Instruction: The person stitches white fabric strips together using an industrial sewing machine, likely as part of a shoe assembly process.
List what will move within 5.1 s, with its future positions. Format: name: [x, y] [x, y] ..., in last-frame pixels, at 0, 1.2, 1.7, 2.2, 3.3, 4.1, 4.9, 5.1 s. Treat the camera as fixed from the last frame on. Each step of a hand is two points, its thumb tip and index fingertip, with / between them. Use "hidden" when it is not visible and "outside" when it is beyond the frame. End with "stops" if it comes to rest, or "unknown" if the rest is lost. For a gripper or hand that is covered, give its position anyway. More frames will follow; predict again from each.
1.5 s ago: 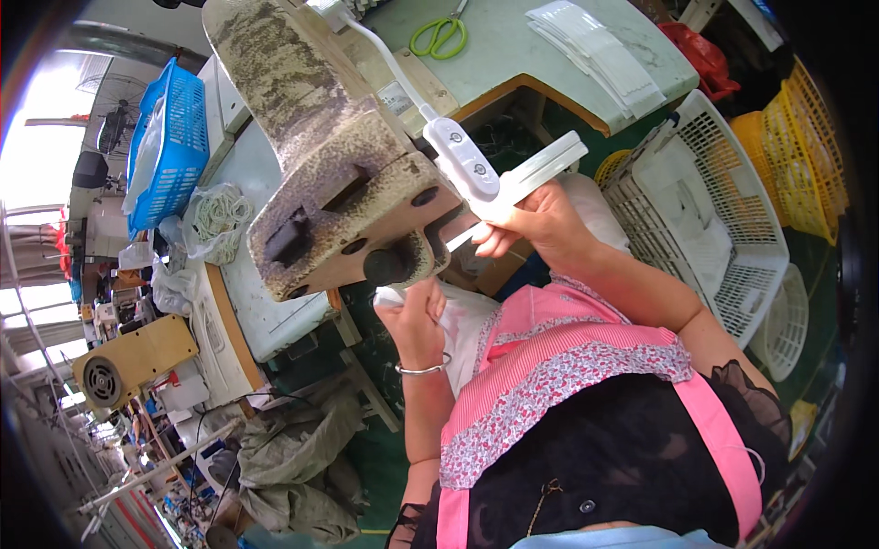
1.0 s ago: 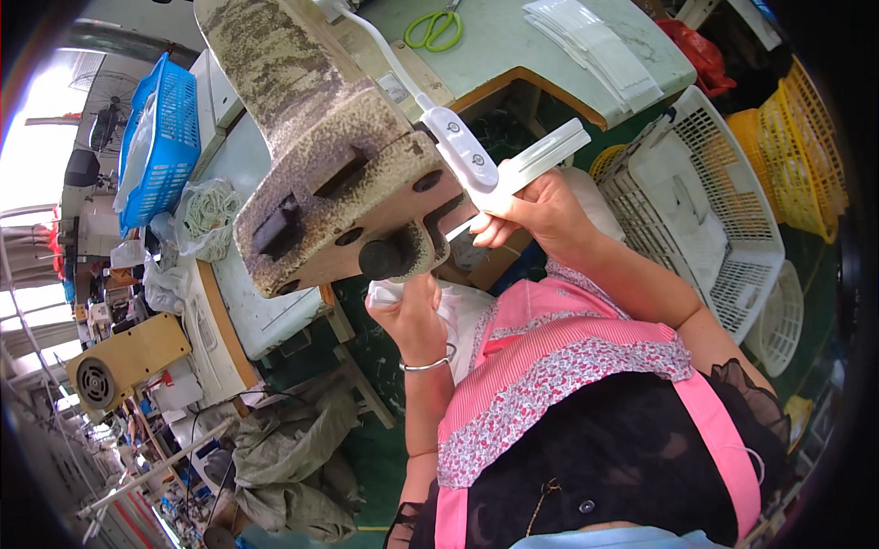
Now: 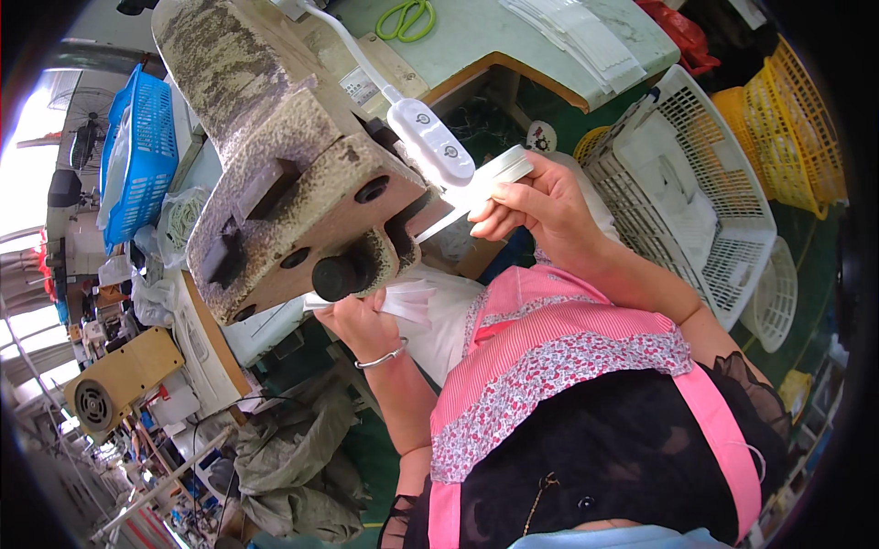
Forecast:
bundle of white fabric strips: [385, 301] [392, 314] [445, 293] [559, 199] [520, 193] [526, 170] [499, 161] [495, 168]
bundle of white fabric strips: hidden hidden hidden hidden [442, 312] [442, 300] [412, 310] [391, 316]
white fabric strip: [453, 213] [416, 281] hidden hidden hidden hidden hidden hidden
left hand: [346, 267]/[345, 282] [320, 303]/[334, 304] [431, 241]/[433, 247] [485, 241]/[485, 216] [412, 267]/[422, 257] [423, 238]/[426, 236] [400, 258]/[406, 257] [378, 270]/[383, 269]
right hand: [501, 186]/[489, 185] [485, 252]/[485, 254] [506, 318]/[470, 252] [537, 187]/[516, 208] [507, 175]/[469, 183] [472, 203]/[465, 192] [451, 210]/[447, 204] [455, 212]/[445, 210]

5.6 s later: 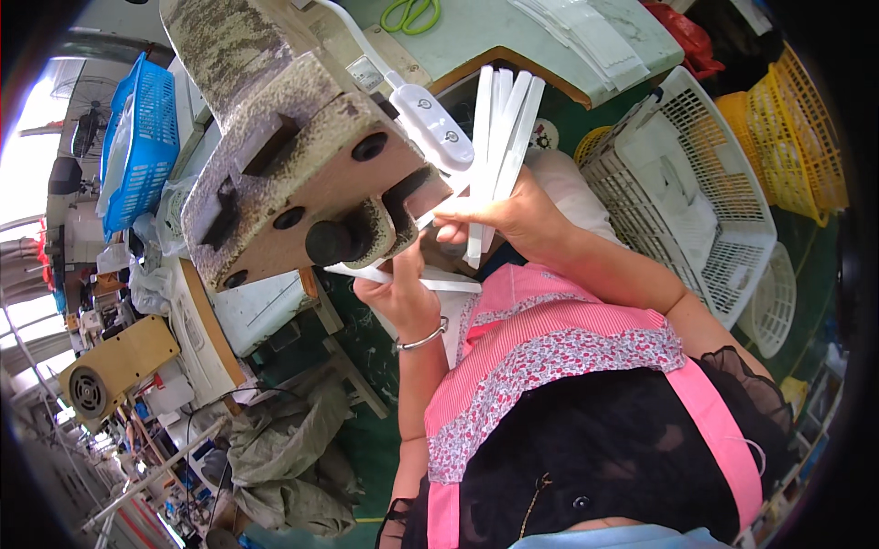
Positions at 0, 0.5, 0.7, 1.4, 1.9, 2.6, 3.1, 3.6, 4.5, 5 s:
bundle of white fabric strips: [496, 154] [497, 155] [498, 159] [467, 188] [532, 180] [537, 149] [502, 166] [526, 170] [523, 179] [520, 193]
bundle of white fabric strips: [401, 281] [377, 302] [376, 306] [361, 344] [401, 298] [430, 295] [389, 301] [405, 288] [399, 274] [401, 278]
left hand: [404, 233]/[411, 235] [368, 258]/[377, 263] [357, 263]/[370, 265] [331, 309]/[347, 310] [412, 252]/[413, 248] [407, 238]/[415, 230] [364, 257]/[386, 253] [442, 271]/[437, 259] [427, 233]/[430, 224] [421, 235]/[422, 229]
right hand: [448, 208]/[443, 203] [453, 205]/[446, 202] [453, 206]/[445, 200] [419, 241]/[418, 242] [495, 213]/[487, 199] [478, 196]/[477, 192] [444, 221]/[439, 217] [521, 142]/[491, 181] [470, 216]/[468, 211] [461, 225]/[457, 218]

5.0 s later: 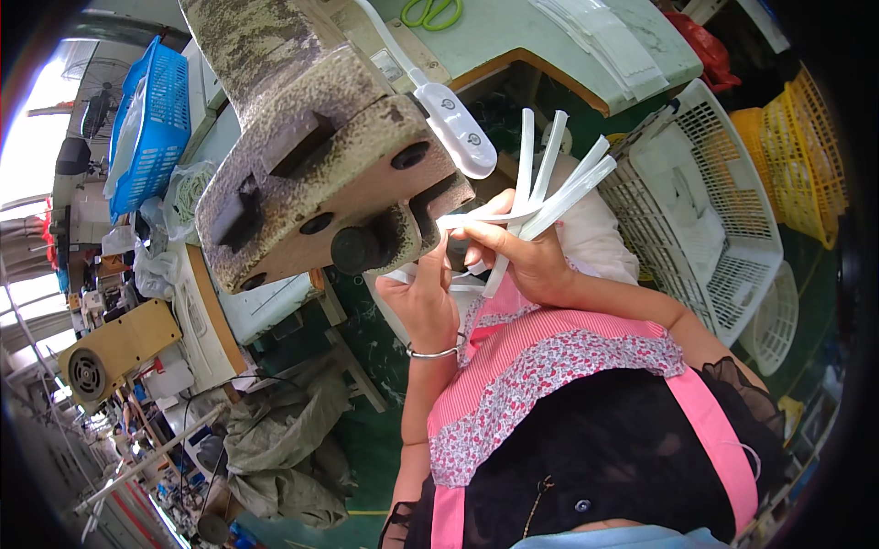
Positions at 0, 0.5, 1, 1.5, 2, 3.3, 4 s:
bundle of white fabric strips: [536, 199] [514, 160] [518, 154] [509, 159] [516, 156] [502, 175] [531, 195]
bundle of white fabric strips: [412, 277] [398, 275] [385, 297] [400, 276] [406, 271] [373, 311] [351, 333]
left hand: [434, 235]/[436, 230] [424, 231]/[423, 231] [390, 258]/[393, 256] [428, 233]/[422, 233] [431, 229]/[433, 231] [364, 278]/[375, 283] [312, 321]/[346, 306]
right hand: [476, 228]/[472, 221] [462, 212]/[455, 207] [480, 186]/[470, 192] [465, 209]/[457, 210] [469, 204]/[463, 206] [461, 215]/[453, 217] [513, 176]/[483, 213]

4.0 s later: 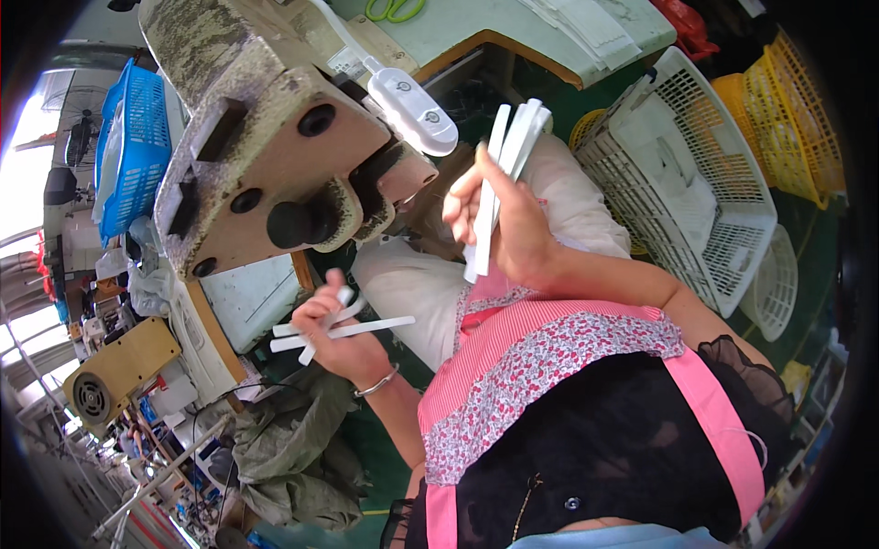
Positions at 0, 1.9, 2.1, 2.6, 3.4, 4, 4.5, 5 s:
bundle of white fabric strips: [501, 172] [487, 138] [480, 139] [480, 135] [482, 135] [462, 159] [497, 169] [515, 149]
bundle of white fabric strips: [336, 329] [365, 288] [362, 293] [371, 270] [356, 299] [351, 327] [374, 293] [397, 272]
left hand: [298, 322]/[330, 303] [373, 244]/[385, 239] [352, 261]/[358, 261] [395, 229]/[394, 225] [348, 262]/[358, 259] [331, 302]/[339, 307] [409, 285]/[407, 278] [453, 251]/[444, 248]
right hand: [481, 155]/[455, 196] [442, 178]/[436, 185] [436, 194]/[431, 198] [436, 195]/[431, 199] [444, 181]/[439, 188] [413, 218]/[414, 226] [484, 147]/[460, 183] [486, 155]/[469, 170]

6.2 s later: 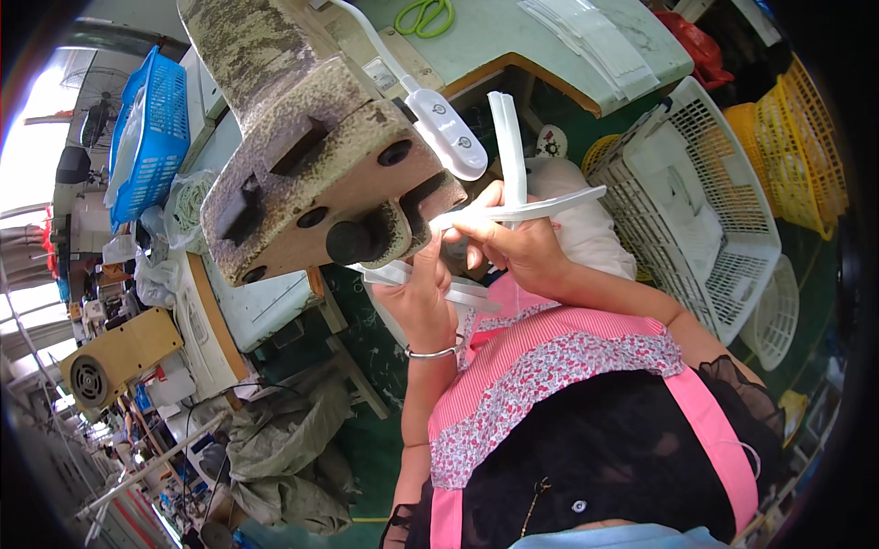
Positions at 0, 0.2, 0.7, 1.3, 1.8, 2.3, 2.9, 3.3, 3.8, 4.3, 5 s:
bundle of white fabric strips: [512, 165] [503, 151] [499, 184] [489, 190] [499, 166] [497, 171] [489, 193] [473, 208] [511, 186] [526, 175] [500, 166]
bundle of white fabric strips: [419, 284] [414, 280] [396, 292] [390, 281] [403, 286] [385, 306] [368, 336] [356, 342] [418, 282] [422, 283] [392, 273]
left hand: [426, 232]/[428, 235] [428, 230]/[423, 234] [397, 249]/[401, 250] [419, 238]/[417, 238] [403, 245]/[412, 244] [379, 267]/[392, 266] [339, 306]/[356, 307] [309, 328]/[330, 309] [468, 257]/[459, 245] [446, 243]/[445, 233] [423, 232]/[418, 231]
right hand: [469, 222]/[475, 220] [468, 211]/[466, 211] [461, 211]/[453, 213] [450, 216]/[446, 219] [472, 196]/[462, 203] [469, 204]/[459, 213] [448, 223]/[443, 225] [438, 236]/[440, 242] [514, 156]/[482, 184] [482, 224]/[481, 214] [463, 211]/[455, 206]

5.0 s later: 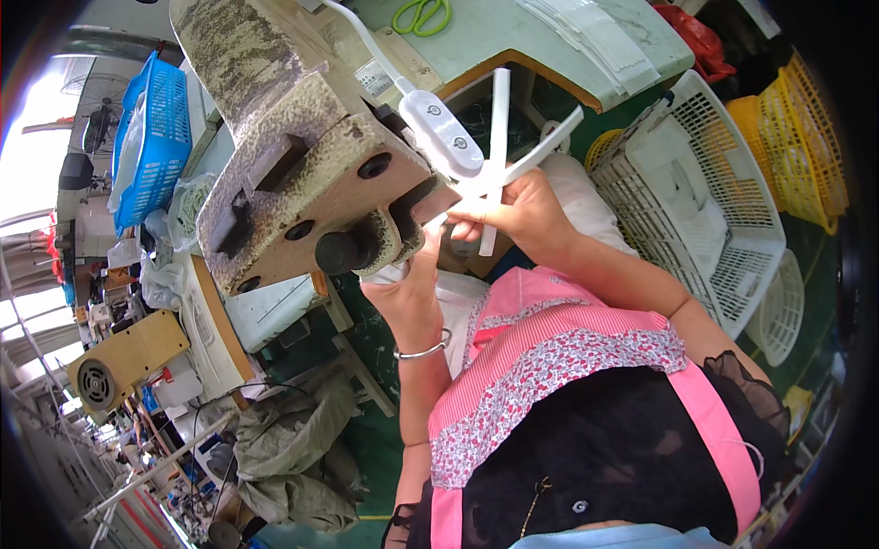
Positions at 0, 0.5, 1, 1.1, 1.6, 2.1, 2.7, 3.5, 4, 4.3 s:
bundle of white fabric strips: [496, 165] [482, 164] [480, 169] [491, 162] [478, 188] [494, 168] [485, 187] [474, 220] [464, 211] [483, 216]
bundle of white fabric strips: [391, 274] [386, 296] [387, 278] [388, 278] [384, 295] [394, 284] [373, 309] [384, 339] [408, 349] [407, 348]
left hand: [421, 233]/[416, 232] [393, 258]/[394, 258] [421, 235]/[418, 237] [416, 234]/[414, 238] [385, 261]/[389, 263] [415, 238]/[409, 240] [374, 270]/[381, 269] [374, 305]/[385, 307] [396, 318]/[410, 319] [364, 322]/[386, 303]
right hand: [460, 211]/[453, 207] [459, 199]/[450, 203] [451, 211]/[444, 214] [464, 196]/[457, 201] [447, 214]/[440, 215] [470, 198]/[463, 198] [451, 213]/[446, 211] [435, 233]/[433, 237] [429, 234]/[435, 240] [456, 219]/[451, 242]

